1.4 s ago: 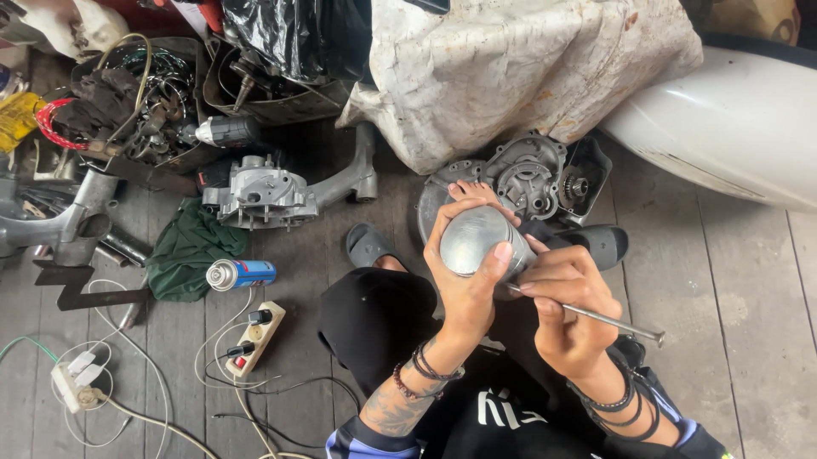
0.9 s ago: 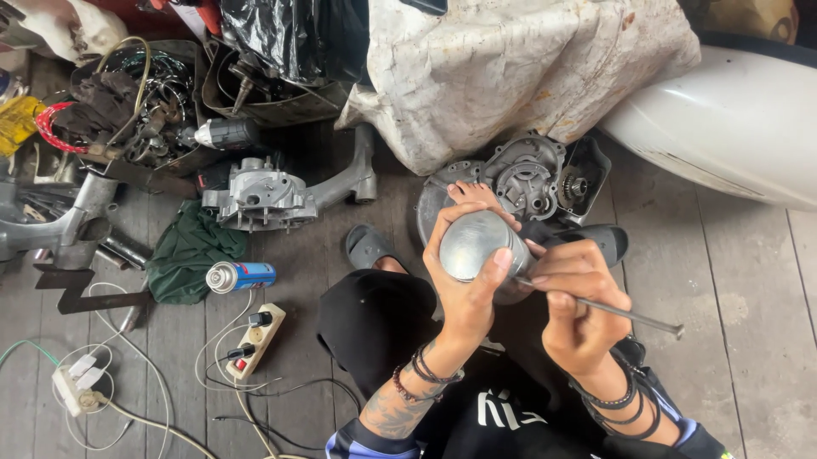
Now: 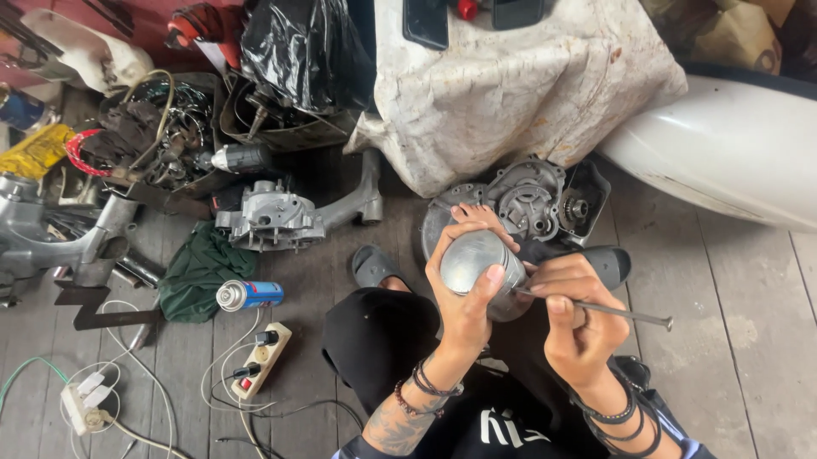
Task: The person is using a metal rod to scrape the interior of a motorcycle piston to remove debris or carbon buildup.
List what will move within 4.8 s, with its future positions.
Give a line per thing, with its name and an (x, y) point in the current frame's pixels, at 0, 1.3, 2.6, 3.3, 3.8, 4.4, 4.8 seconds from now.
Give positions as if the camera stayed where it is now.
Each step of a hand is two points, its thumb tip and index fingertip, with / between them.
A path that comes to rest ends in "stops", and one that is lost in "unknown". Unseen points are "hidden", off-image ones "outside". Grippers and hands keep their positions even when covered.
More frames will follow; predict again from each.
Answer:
long thin metal rod: (594, 307) (591, 290) (595, 298) (590, 314) (580, 318) (579, 319) (588, 314)
right hand: (550, 291)/(538, 292) (548, 280)/(540, 281) (552, 286)/(541, 288) (540, 298)/(529, 298) (532, 303)/(524, 301) (529, 306)/(521, 306) (540, 298)/(530, 296)

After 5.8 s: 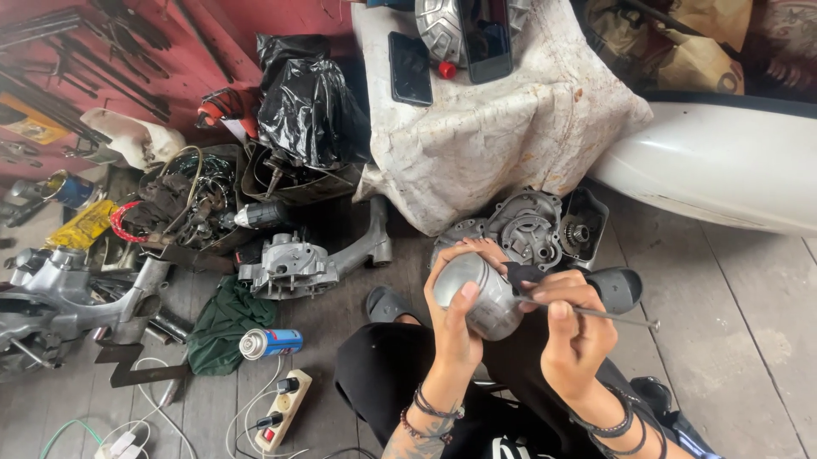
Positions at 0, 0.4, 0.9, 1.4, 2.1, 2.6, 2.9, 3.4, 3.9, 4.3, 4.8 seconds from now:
silver motorcycle piston: (477, 295) (478, 284) (491, 292) (463, 291) (500, 292) (490, 308) (478, 303) (482, 310) (481, 306) (473, 297) (475, 294)
long thin metal rod: (586, 311) (590, 312) (594, 316) (607, 326) (578, 306) (576, 310) (580, 314) (594, 324) (598, 320) (581, 320) (576, 336)
left hand: (472, 291)/(477, 256) (485, 287)/(466, 241) (521, 311)/(495, 257) (418, 259)/(466, 257) (495, 318)/(499, 259) (508, 346)/(510, 282) (488, 326)/(500, 277) (496, 322)/(502, 278) (489, 323)/(499, 268) (459, 283)/(484, 249) (474, 287)/(473, 247)
right hand: (553, 299)/(540, 299) (557, 300)/(544, 296) (559, 300)/(549, 299) (597, 317)/(573, 294) (529, 314)/(552, 269) (524, 321)/(546, 275) (563, 299)/(554, 278) (573, 313)/(550, 283) (574, 304)/(558, 295) (543, 301)/(525, 299) (534, 321)/(517, 321)

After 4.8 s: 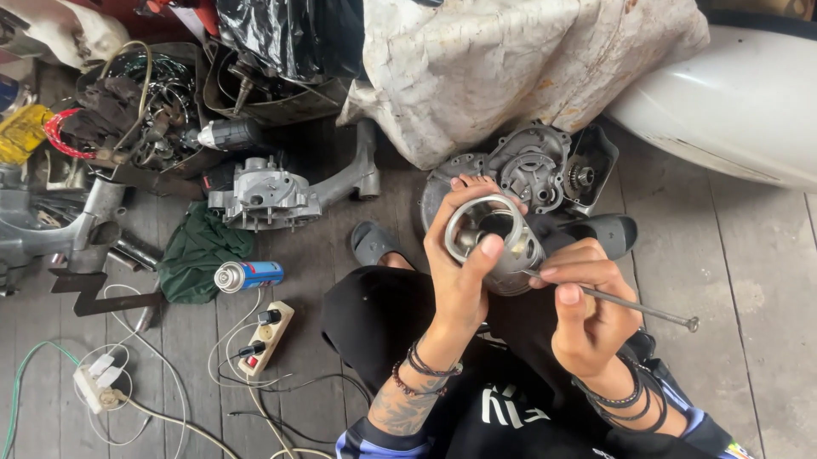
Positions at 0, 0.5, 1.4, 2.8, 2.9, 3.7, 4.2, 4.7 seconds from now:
silver motorcycle piston: (494, 244) (486, 264) (502, 269) stops
long thin metal rod: (610, 298) (610, 306) (637, 336) (644, 352) (640, 356) (638, 337) (644, 323) (649, 320)
left hand: (497, 238)/(493, 186) (451, 272)/(474, 223) (491, 295)/(471, 255) (490, 298)/(471, 257) (487, 297)/(471, 256) (484, 295)/(471, 258) (471, 289)/(472, 257) (480, 296)/(482, 267)
right hand: (565, 279)/(539, 275) (563, 289)/(534, 284) (575, 313)/(572, 310) (575, 328)/(566, 329) (570, 337)/(567, 334) (571, 326)/(576, 326) (579, 316)/(574, 312) (582, 309)/(570, 314)

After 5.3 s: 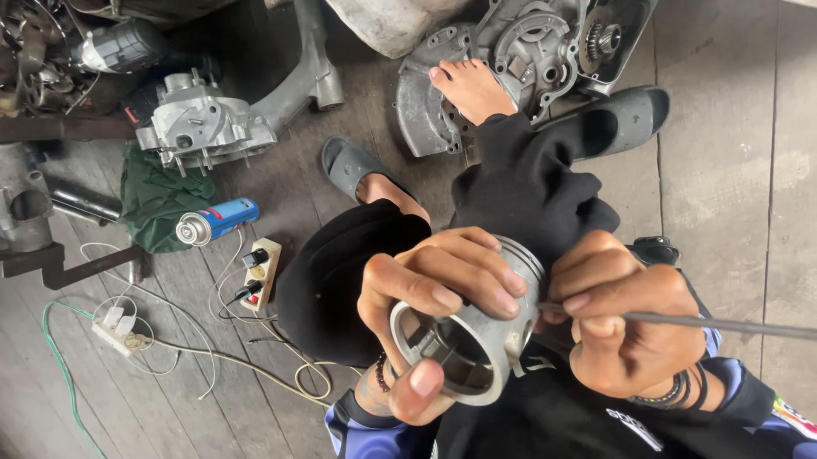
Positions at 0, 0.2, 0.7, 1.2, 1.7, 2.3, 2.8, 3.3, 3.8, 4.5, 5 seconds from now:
silver motorcycle piston: (467, 319) (468, 317) (465, 322) (464, 320) (464, 319) (458, 316) (453, 312) (455, 312) (462, 293) (458, 279) (446, 227)
long thin metal rod: (680, 320) (678, 325) (678, 334) (678, 329) (676, 325) (663, 389) (655, 393) (633, 417) (698, 326) (637, 351) (643, 329)
left hand: (436, 368)/(441, 304) (426, 358)/(450, 294) (429, 366)/(451, 304) (438, 365)/(452, 300) (433, 364)/(451, 298) (416, 362)/(434, 291) (420, 354)/(423, 281) (420, 352)/(422, 279) (393, 278)/(429, 239) (342, 227)/(446, 195) (377, 238)/(430, 143)
right hand: (591, 300)/(587, 299) (587, 301)/(584, 298) (590, 310)/(585, 309) (588, 297)/(583, 302) (587, 296)/(581, 300) (547, 339)/(542, 355) (534, 344)/(534, 349) (515, 342)/(510, 361) (653, 323)/(640, 298) (575, 325)/(565, 315) (579, 300)/(575, 293)

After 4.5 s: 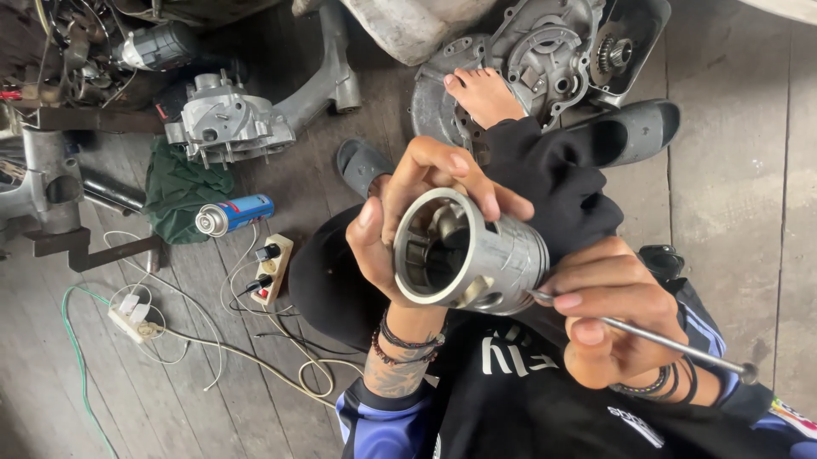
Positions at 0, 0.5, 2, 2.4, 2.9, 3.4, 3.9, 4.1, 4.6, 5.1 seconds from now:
silver motorcycle piston: (472, 254) (463, 203) (575, 227) (622, 222) (623, 218) (635, 212) (624, 209) (619, 213) (629, 218) (611, 218)
long thin metal rod: (641, 334) (647, 312) (677, 218) (663, 164) (645, 100) (652, 92) (640, 93) (635, 98) (680, 147) (743, 216)
left hand: (367, 201)/(464, 175) (401, 205)/(451, 128) (573, 324)/(570, 172) (387, 91)/(420, 74) (451, 113)/(455, 108) (465, 104)/(463, 80) (463, 109)/(449, 69) (463, 116)/(443, 72) (436, 66)/(466, 50) (625, 248)/(634, 117)
right hand: (582, 310)/(572, 301) (586, 284)/(582, 278) (681, 289)/(653, 142) (775, 207)/(645, 119) (777, 188)/(642, 110) (790, 183)/(654, 102) (765, 179)/(642, 103) (759, 184)/(636, 106) (775, 191)/(661, 97) (767, 203)/(752, 73)

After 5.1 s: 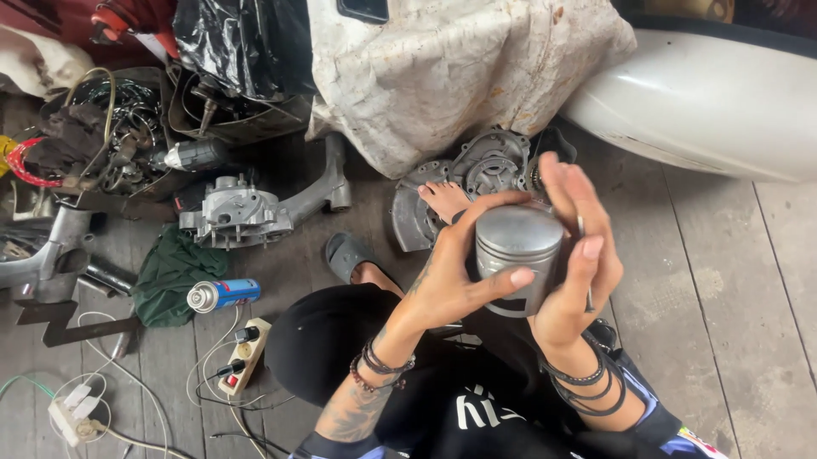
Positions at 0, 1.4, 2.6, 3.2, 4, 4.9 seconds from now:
silver motorcycle piston: (517, 259) (433, 258) stops
long thin metal rod: (585, 251) (553, 297) (564, 319) (566, 318) (570, 317) (557, 314)
left hand: (529, 279)/(524, 199) (416, 262)/(452, 212) (427, 272)/(455, 225) stops
right hand: (591, 241)/(571, 175) (523, 291)/(510, 290) (516, 301)/(515, 299) (515, 300)/(518, 299) (521, 294)/(522, 294) (506, 294)/(502, 295)

